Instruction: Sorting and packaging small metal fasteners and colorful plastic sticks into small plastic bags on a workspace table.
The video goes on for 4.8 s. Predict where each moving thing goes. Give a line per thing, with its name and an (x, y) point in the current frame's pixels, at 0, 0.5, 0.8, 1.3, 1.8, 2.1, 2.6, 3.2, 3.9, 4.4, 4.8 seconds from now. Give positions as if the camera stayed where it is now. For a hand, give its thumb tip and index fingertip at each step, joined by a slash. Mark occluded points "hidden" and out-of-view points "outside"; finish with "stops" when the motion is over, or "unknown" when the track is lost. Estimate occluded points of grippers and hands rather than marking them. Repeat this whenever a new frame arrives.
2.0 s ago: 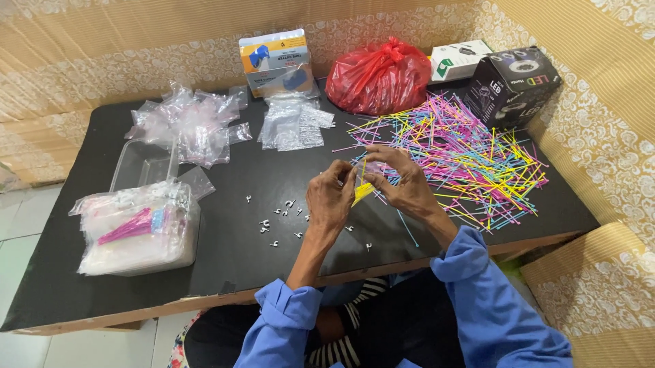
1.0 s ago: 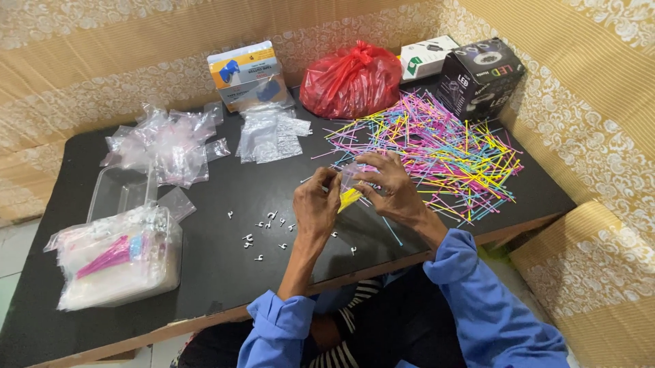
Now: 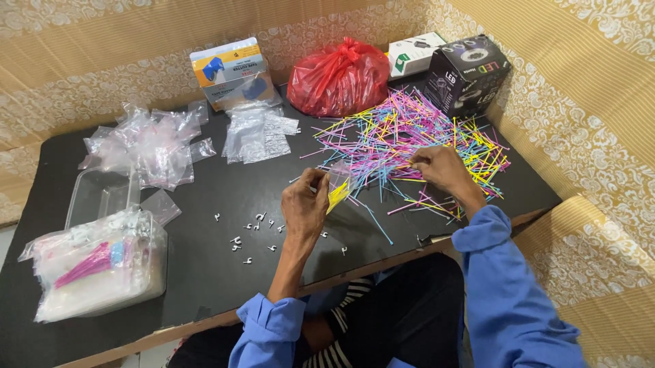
yellow plastic sticks: hidden hidden hidden (415, 159) (397, 154) (378, 142) (340, 171) (342, 174) (343, 176) (339, 177) hidden
right hand: (417, 167)/(413, 164) (408, 154)/(399, 150) (412, 173)/(403, 172) (418, 162)/(413, 159) (397, 145)/(399, 136) (387, 130)/(394, 125) (346, 170)/(349, 167) (345, 175)/(347, 173) (358, 172)/(348, 164) (351, 169)/(348, 167) (359, 170)/(355, 151)

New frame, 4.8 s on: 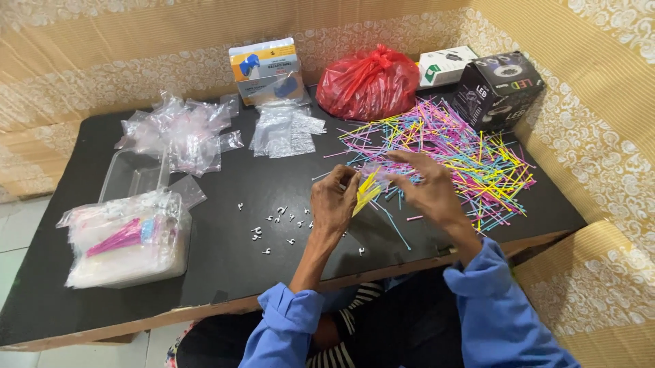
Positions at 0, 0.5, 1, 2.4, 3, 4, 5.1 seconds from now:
clear plastic bag of yellow sticks: (367, 188) (369, 192) (368, 192) (360, 192) (360, 192) (350, 195) (351, 191)
yellow plastic sticks: hidden hidden (423, 191) (421, 186) (419, 182) (395, 178) (420, 145)
left hand: (359, 176)/(359, 177) (361, 180)/(363, 177) (358, 179)/(361, 177) (352, 180)/(354, 174) (351, 179)/(353, 174) (340, 181)/(343, 180) (342, 177)/(345, 177)
right hand: (387, 176)/(384, 158) (451, 218)/(446, 212) (431, 191)/(427, 184) (422, 178)/(421, 170) (419, 183)/(417, 175) (389, 180)/(388, 177) (415, 147)/(420, 141)

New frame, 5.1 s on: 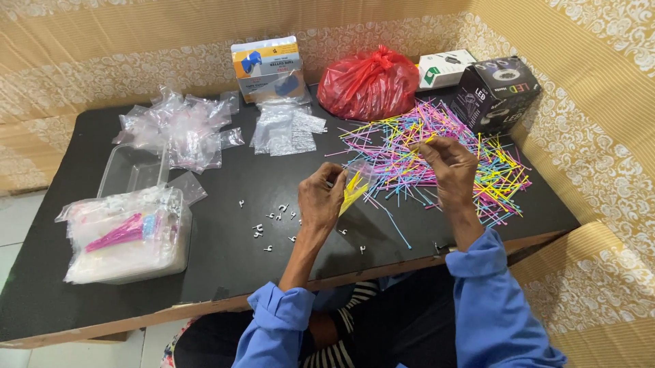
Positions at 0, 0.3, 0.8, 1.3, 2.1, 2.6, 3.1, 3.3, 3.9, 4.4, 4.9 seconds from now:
clear plastic bag of yellow sticks: (354, 188) (356, 188) (355, 186) (343, 200) (320, 163) (309, 165) (305, 167) (304, 170) (309, 173) (309, 183) (308, 184)
yellow plastic sticks: (423, 144) (380, 157) (356, 182) hidden hidden hidden hidden hidden hidden hidden hidden
left hand: (345, 175)/(348, 174) (347, 175)/(348, 176) (347, 171)/(349, 171) (345, 178)/(345, 175) (294, 169)/(287, 166) (284, 169)/(281, 166) (279, 168)/(278, 165) (279, 169)/(276, 163) (281, 169)/(280, 165) stops
right hand: (417, 146)/(423, 140) (381, 155)/(385, 151) (368, 176)/(368, 150) (346, 205)/(345, 196) (326, 174)/(329, 161) (325, 168)/(331, 157) (325, 165)/(334, 154) (322, 167)/(329, 156) (319, 174)/(321, 160) (314, 183)/(312, 174) (311, 188)/(314, 178)

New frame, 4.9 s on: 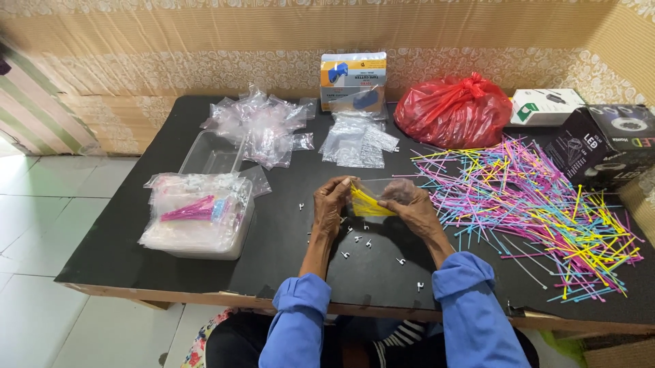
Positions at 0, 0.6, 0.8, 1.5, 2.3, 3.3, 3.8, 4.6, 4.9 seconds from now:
clear plastic bag of yellow sticks: (374, 198) (377, 199) (377, 198) (375, 202) (374, 201) (383, 188) (380, 193) (375, 190) (373, 189)
left hand: (349, 179)/(352, 177) (355, 177)/(356, 176) (357, 178)/(356, 178) (355, 176)/(357, 179) (352, 173)/(357, 177) (368, 188)/(357, 187) (368, 183)/(361, 180) (361, 179)/(357, 180) (358, 181)/(354, 183)
right hand: (376, 203)/(381, 193) (379, 198)/(379, 192) (380, 194)/(376, 189) (379, 201)/(375, 198) (377, 211)/(380, 207) (402, 177)/(419, 164) (392, 188)/(403, 167) (381, 206)/(381, 186) (390, 195)/(390, 182)

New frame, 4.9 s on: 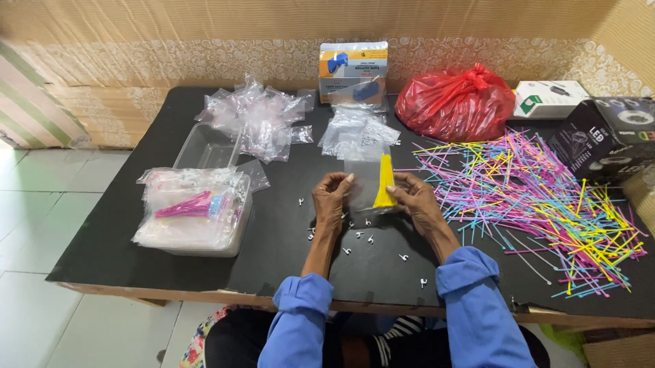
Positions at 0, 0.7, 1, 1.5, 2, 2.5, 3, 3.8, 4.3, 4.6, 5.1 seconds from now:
clear plastic bag of yellow sticks: (368, 183) (363, 185) (326, 189) (197, 211) (181, 215) stops
small empty clear plastic bag: hidden hidden hidden hidden hidden hidden hidden hidden (272, 154) (288, 166) (331, 196)
left hand: (354, 175)/(350, 177) (350, 190)/(344, 192) (311, 206)/(305, 207) (189, 226)/(174, 232) (176, 228)/(152, 233) (170, 232)/(159, 232) (162, 235)/(123, 237) (264, 203)/(270, 193) (266, 205)/(272, 198) (277, 200)/(265, 192) (320, 185)/(314, 182)
right hand: (386, 189)/(386, 175) (387, 184)/(386, 174) (357, 179)/(360, 167) (215, 185)/(218, 173) (211, 200)/(204, 186) (210, 213)/(211, 204) (229, 201)/(228, 187) (265, 171)/(267, 150) (280, 157)/(276, 154) (304, 168)/(305, 164) (348, 196)/(348, 190)

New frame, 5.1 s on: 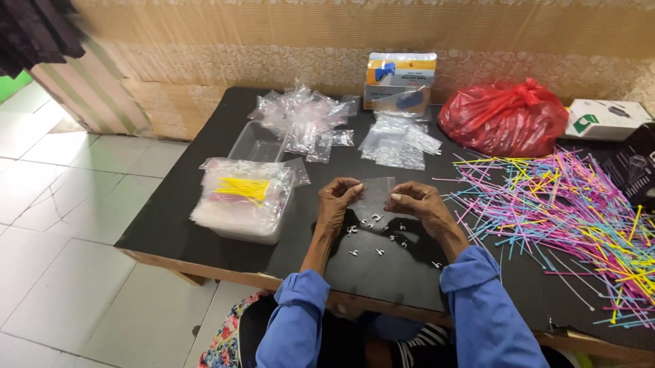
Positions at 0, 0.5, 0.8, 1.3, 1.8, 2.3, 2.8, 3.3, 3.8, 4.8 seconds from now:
left hand: (364, 185)/(358, 181) (386, 199)/(374, 195) (380, 196)/(379, 199) (370, 198)/(373, 202) (382, 201)/(381, 197) (381, 200)/(376, 202) (378, 191)/(372, 192) (372, 189)/(369, 190) (370, 190)/(366, 190) (370, 192)/(363, 196)
right hand: (391, 197)/(391, 192) (379, 201)/(379, 197) (381, 204)/(376, 199) (388, 199)/(390, 194) (393, 190)/(380, 187) (383, 199)/(382, 194) (389, 196)/(391, 192) (389, 196)/(388, 182) (428, 169)/(415, 176) (461, 286)/(459, 269)

